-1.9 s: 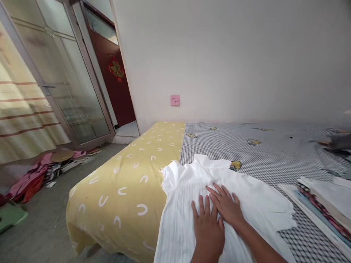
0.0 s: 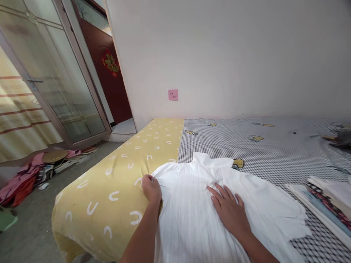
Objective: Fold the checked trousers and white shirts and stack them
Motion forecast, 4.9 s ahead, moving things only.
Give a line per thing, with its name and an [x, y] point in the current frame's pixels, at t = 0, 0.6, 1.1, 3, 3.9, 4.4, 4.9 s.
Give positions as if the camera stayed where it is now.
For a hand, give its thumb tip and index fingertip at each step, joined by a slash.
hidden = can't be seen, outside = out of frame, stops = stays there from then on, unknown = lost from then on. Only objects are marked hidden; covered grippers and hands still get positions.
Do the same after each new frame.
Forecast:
white short-sleeved blouse: [211, 223] [201, 213] [200, 234] [223, 255] [220, 248] [222, 239] [225, 231]
left hand: [152, 179]/[153, 179] [152, 184]/[148, 183] outside outside outside [161, 212]/[155, 207] [173, 186]/[175, 185]
right hand: [214, 197]/[208, 188] [212, 194]/[207, 184] [240, 237]/[228, 218] unknown

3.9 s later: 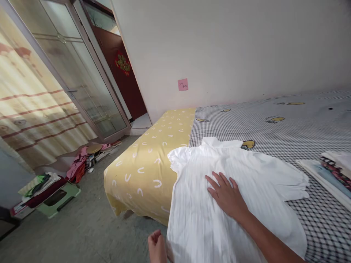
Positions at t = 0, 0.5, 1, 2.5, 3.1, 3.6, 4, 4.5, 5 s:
white short-sleeved blouse: [225, 208] [229, 200] [234, 195] hidden [240, 214] [240, 213] [242, 213] [237, 213] [238, 192]
left hand: [160, 236]/[159, 232] [175, 180]/[171, 177] [184, 162]/[186, 162] unknown
right hand: [210, 187]/[207, 177] [210, 186]/[206, 175] [210, 185]/[205, 174] [211, 185]/[208, 175] [211, 186]/[208, 176] [214, 186]/[212, 180] [215, 187]/[211, 178] [217, 186]/[211, 171] [219, 184]/[212, 178]

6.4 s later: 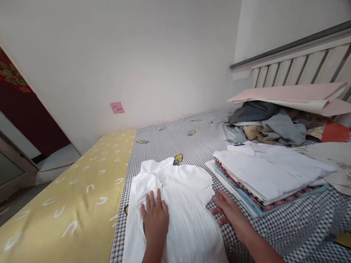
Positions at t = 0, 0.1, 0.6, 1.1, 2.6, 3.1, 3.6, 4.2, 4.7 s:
white short-sleeved blouse: [173, 216] [172, 216] [168, 215] [158, 218] [170, 243] hidden hidden outside outside
left hand: [160, 203]/[158, 190] [160, 203]/[158, 190] [162, 202]/[158, 190] [161, 205]/[161, 197] [164, 209]/[160, 203] [162, 198]/[163, 201] [155, 207]/[153, 200] outside outside
right hand: [213, 193]/[216, 189] [208, 188]/[212, 185] [190, 176]/[192, 175] [168, 200]/[158, 202] outside unknown

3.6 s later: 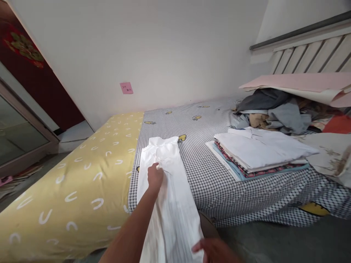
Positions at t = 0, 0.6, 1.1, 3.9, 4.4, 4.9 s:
left hand: [160, 168]/[158, 164] [164, 250]/[171, 240] outside/[151, 246] [138, 257]/[140, 259] outside/[144, 262] outside

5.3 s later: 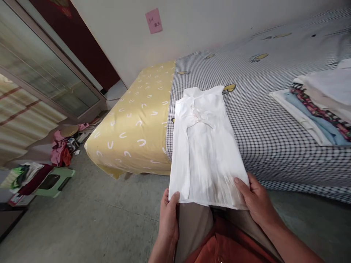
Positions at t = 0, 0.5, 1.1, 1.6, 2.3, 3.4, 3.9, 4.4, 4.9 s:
white short-sleeved blouse: [205, 146] [207, 146] [207, 148] [207, 149] [205, 151] [211, 141] [205, 133] stops
left hand: [179, 191]/[177, 189] [175, 188]/[176, 186] [169, 194]/[175, 206] [167, 193]/[176, 203] [165, 180]/[161, 167] [171, 123]/[172, 123] [179, 112]/[173, 110] [183, 118]/[179, 112] [175, 129]/[176, 127]
right hand: [235, 179]/[232, 174] [241, 180]/[236, 175] [245, 178]/[239, 171] [254, 176]/[244, 170] [253, 176]/[242, 163] unknown

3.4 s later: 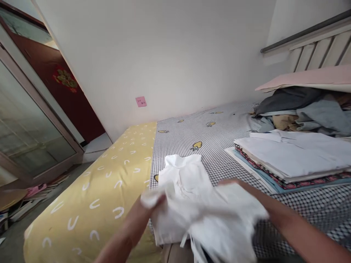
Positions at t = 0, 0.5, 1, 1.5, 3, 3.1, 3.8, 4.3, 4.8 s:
white short-sleeved blouse: [195, 205] [190, 191] stops
left hand: [156, 189]/[157, 187] [164, 171]/[158, 167] [168, 175]/[164, 169] [161, 191]/[162, 186] [176, 173]/[172, 165] [177, 173]/[172, 165] [174, 173]/[170, 166] [176, 176]/[181, 172] [177, 177]/[182, 179]

